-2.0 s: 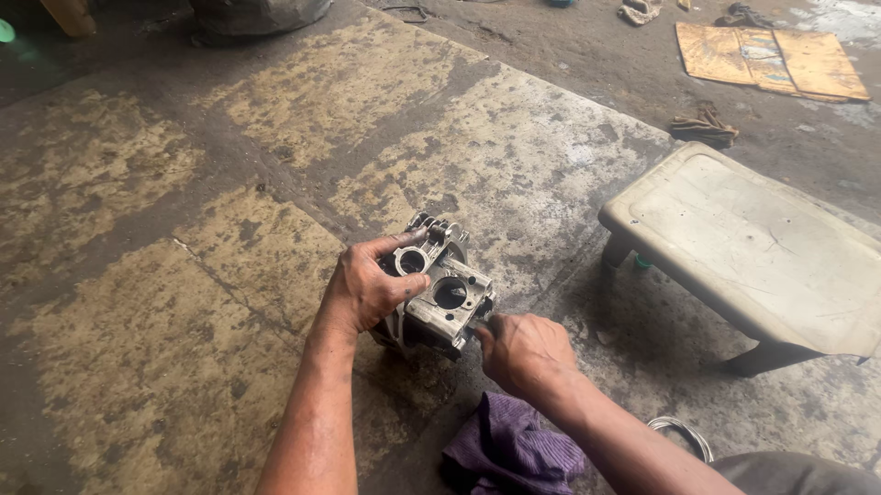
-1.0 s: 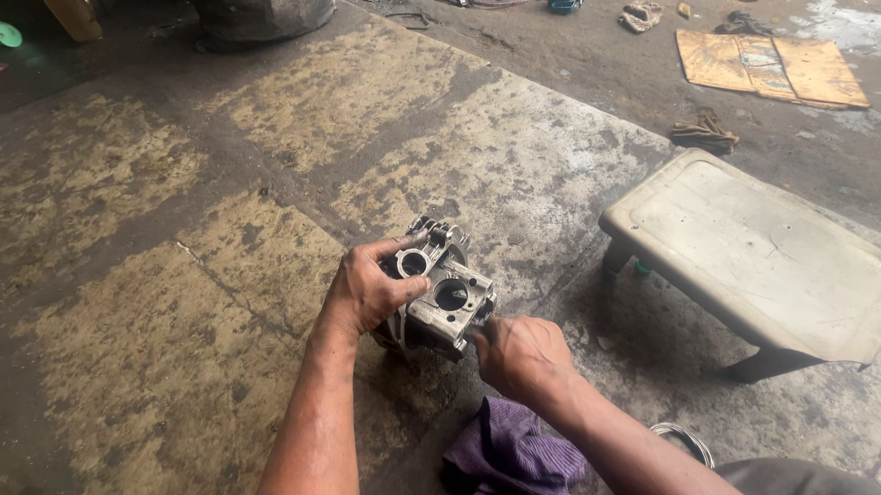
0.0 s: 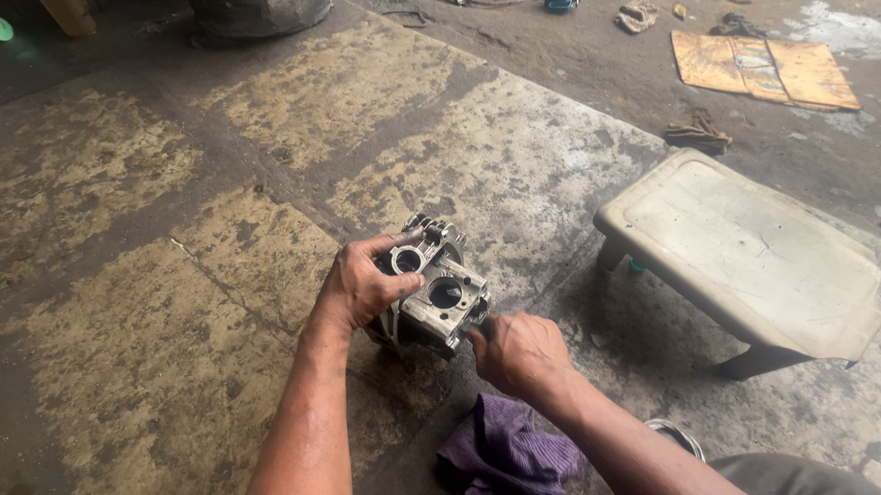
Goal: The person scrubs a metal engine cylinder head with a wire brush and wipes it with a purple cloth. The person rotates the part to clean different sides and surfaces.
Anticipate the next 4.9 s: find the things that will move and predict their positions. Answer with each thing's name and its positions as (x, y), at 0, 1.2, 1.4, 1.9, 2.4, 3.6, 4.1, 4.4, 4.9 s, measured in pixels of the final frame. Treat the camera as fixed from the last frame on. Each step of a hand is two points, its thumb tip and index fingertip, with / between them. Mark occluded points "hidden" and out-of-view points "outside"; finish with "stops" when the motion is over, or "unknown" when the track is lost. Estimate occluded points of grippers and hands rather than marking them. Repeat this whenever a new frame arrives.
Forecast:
small dark wire brush: (476, 329) (474, 332) (473, 330) (476, 329) (479, 323) (475, 335) (493, 323) (523, 315) (496, 307)
left hand: (418, 281)/(417, 235) (420, 280)/(417, 235) (417, 280)/(414, 235) (416, 281)/(417, 235) (414, 284)/(415, 240) (418, 283)/(419, 239) (423, 266)/(367, 215) (408, 315)/(378, 303) (433, 276)/(390, 290)
right hand: (469, 327)/(498, 360) (470, 333)/(500, 368) (467, 328)/(500, 363) (465, 325)/(496, 357) (473, 322)/(493, 352) (473, 329)/(482, 351) (501, 331)/(509, 345) (532, 332)/(524, 333) (496, 310)/(483, 305)

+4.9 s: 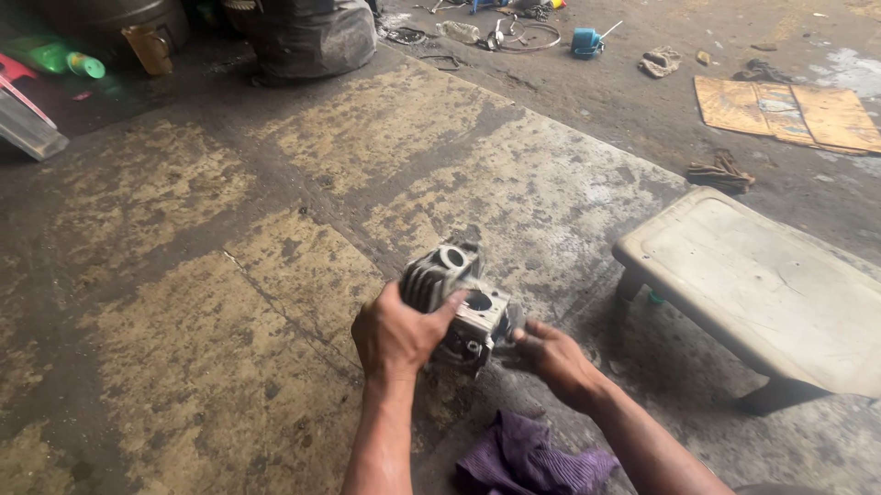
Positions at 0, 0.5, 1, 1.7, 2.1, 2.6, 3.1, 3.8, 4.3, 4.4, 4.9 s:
finned metal cylinder head: (454, 305) (531, 316) (528, 310) (523, 310) (524, 307) (524, 309) (531, 310) (536, 310) (532, 305) (530, 313) (480, 320)
small dark wire brush: (515, 327) (549, 347) (584, 368) (563, 325) (560, 330) (557, 338) (565, 329) (569, 333) (572, 326) (577, 324) (538, 330)
left hand: (457, 294)/(418, 306) (535, 343)/(501, 271) (547, 327)/(513, 274) (526, 360)/(510, 275) (529, 360)/(516, 275) (533, 361)/(514, 274) (536, 358)/(523, 275) (535, 358)/(524, 275) (536, 340)/(520, 275) (530, 336)/(509, 281) (469, 349)/(471, 303)
right hand: (515, 330)/(503, 326) (561, 337)/(548, 337) (594, 368)/(596, 364) (579, 325)/(586, 347) (578, 322)/(574, 336) (593, 331)/(573, 334) (593, 339)/(585, 340) (586, 337)/(597, 351) (604, 331)/(617, 347) (586, 335)/(586, 340) (552, 348)/(541, 345)

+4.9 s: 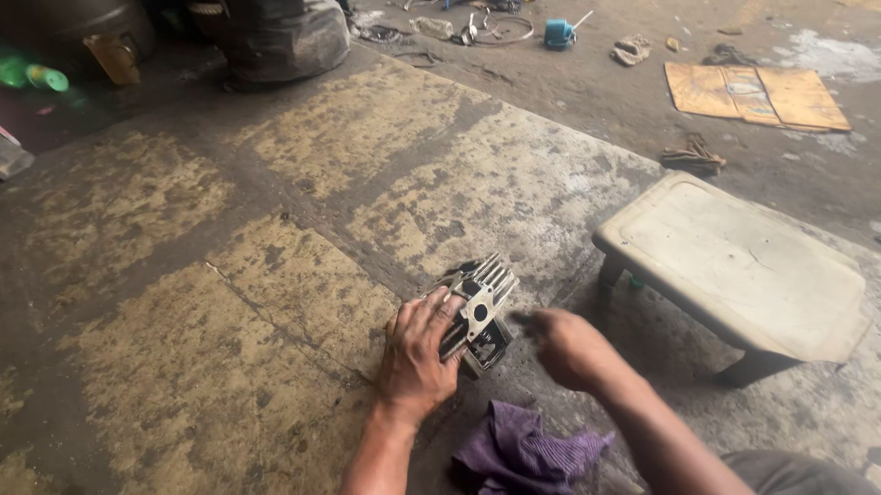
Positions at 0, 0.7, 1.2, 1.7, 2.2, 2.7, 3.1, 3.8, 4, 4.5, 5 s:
finned metal cylinder head: (468, 313) (480, 316) (483, 319) stops
small dark wire brush: (524, 320) (531, 357) (526, 356) (522, 374) (516, 353) (520, 357) (508, 368) (514, 362) (522, 353) (529, 385) (522, 352)
left hand: (458, 343)/(458, 297) (500, 362)/(488, 303) (506, 368)/(503, 311) (498, 359)/(489, 301) (493, 359)/(486, 304) (496, 363)/(493, 309) (496, 363)/(497, 308) (496, 368)/(491, 307) (496, 363)/(492, 305) (494, 363)/(484, 301) (501, 363)/(493, 304)
right hand: (538, 337)/(528, 334) (551, 360)/(547, 363) (537, 357)/(533, 365) (541, 370)/(534, 375) (533, 356)/(516, 353) (533, 351)/(526, 367) (526, 360)/(525, 381) (528, 367)/(523, 371) (529, 360)/(522, 364) (543, 388)/(530, 387) (533, 348)/(529, 367)

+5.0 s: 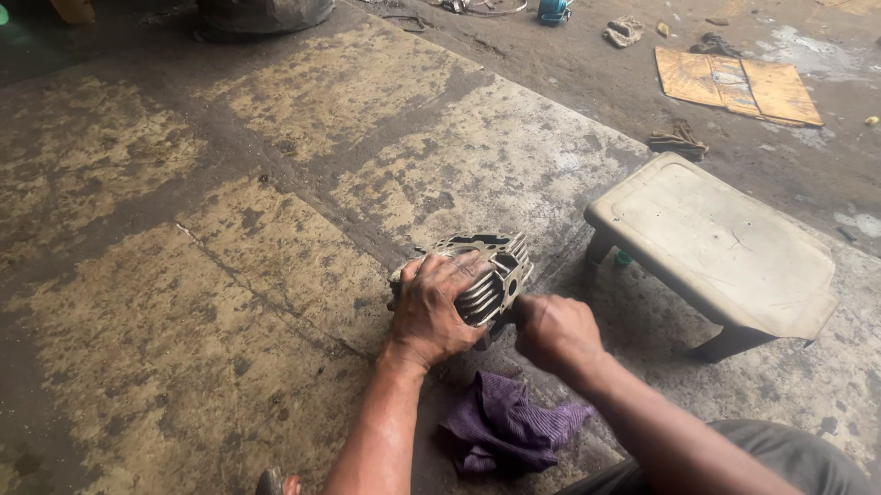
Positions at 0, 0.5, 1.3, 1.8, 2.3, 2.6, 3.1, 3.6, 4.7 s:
small dark wire brush: (512, 315) (509, 316) (509, 323) (503, 330) (514, 324) (510, 318) (516, 322) (516, 335) (504, 362)
left hand: (492, 324)/(487, 265) (490, 321)/(485, 265) (479, 328)/(478, 269) (482, 329)/(482, 271) (484, 324)/(481, 267) (485, 317)/(489, 269) (491, 328)/(493, 275) (483, 326)/(483, 266) (465, 309)/(454, 252)
right hand: (524, 311)/(518, 329) (525, 317)/(513, 323) (512, 336)/(498, 327) (508, 335)/(491, 327) (532, 325)/(516, 318) (515, 333)/(502, 330) (506, 330)/(502, 332) (527, 342)/(508, 331) (503, 363)/(505, 373)

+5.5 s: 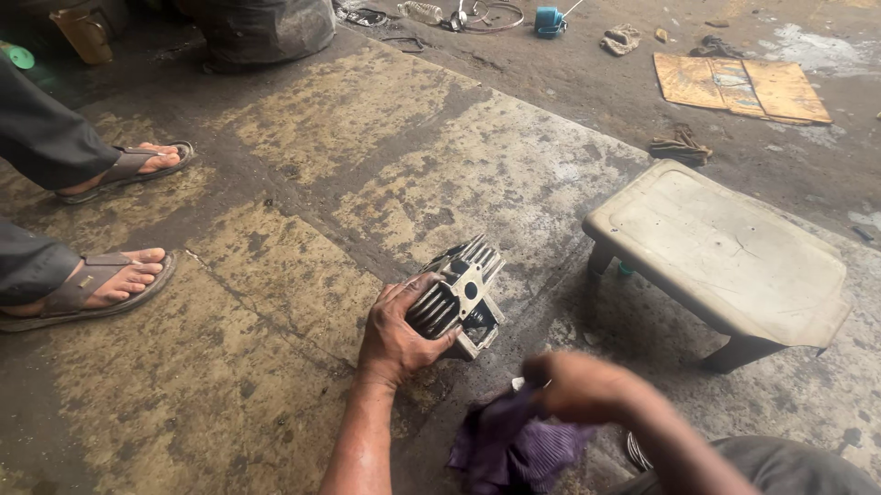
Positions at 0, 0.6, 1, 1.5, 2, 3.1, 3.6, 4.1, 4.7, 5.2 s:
small dark wire brush: hidden hidden (480, 388) (480, 388) hidden (511, 300) (505, 318) (492, 310) (501, 311) (499, 313)
purple cloth: (519, 440) (479, 398) (499, 314) (485, 304) (489, 300) hidden hidden hidden (480, 489) (480, 489)
left hand: (455, 328)/(432, 278) (452, 328)/(425, 275) (451, 325)/(425, 276) (447, 326)/(427, 281) (448, 324)/(429, 273) (468, 328)/(451, 240) (453, 325)/(456, 249) (450, 327)/(456, 252) (454, 326)/(461, 251) (454, 321)/(453, 248)
right hand: (530, 406)/(532, 401) (499, 384)/(485, 368) (491, 299)/(500, 278) (492, 274)/(508, 244) (491, 303)/(507, 280) (518, 301)/(509, 302) (497, 318)/(496, 317) (486, 303)/(494, 310) (490, 309)/(501, 313) (495, 319)/(500, 322)

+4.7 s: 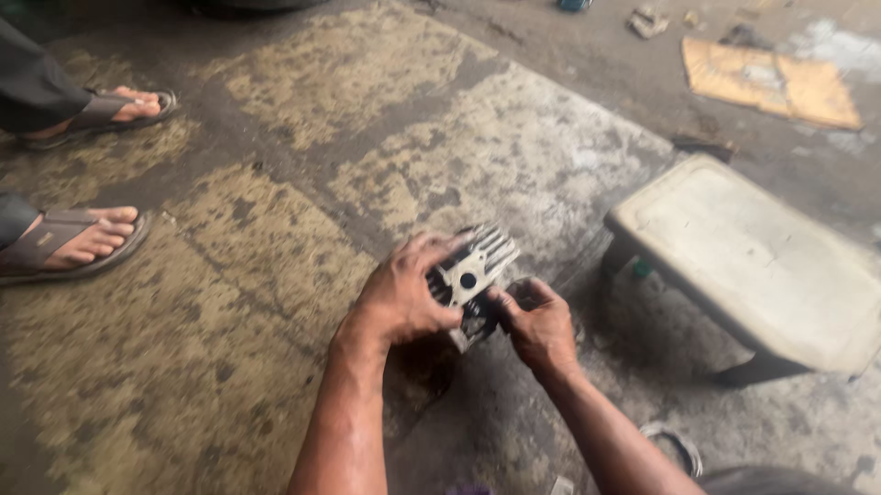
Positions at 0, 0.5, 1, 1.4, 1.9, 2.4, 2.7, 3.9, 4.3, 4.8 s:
small dark wire brush: (501, 302) (500, 306) (492, 295) (498, 313) (494, 291) (491, 291) (490, 291) (510, 330) (499, 330) (500, 329)
left hand: (451, 317)/(463, 236) (451, 312)/(455, 231) (451, 318)/(459, 237) (450, 313)/(457, 232) (451, 312)/(446, 242) (450, 307)/(451, 234) (449, 304)/(450, 228) (445, 310)/(444, 236) (452, 306)/(452, 233) (455, 303)/(450, 233)
right hand: (489, 300)/(500, 303) (494, 310)/(499, 313) (489, 298)/(496, 301) (493, 305)/(505, 310) (490, 293)/(497, 297) (493, 292)/(495, 294) (493, 292)/(497, 296) (504, 323)/(504, 323) (489, 317)/(495, 328) (485, 319)/(487, 329)

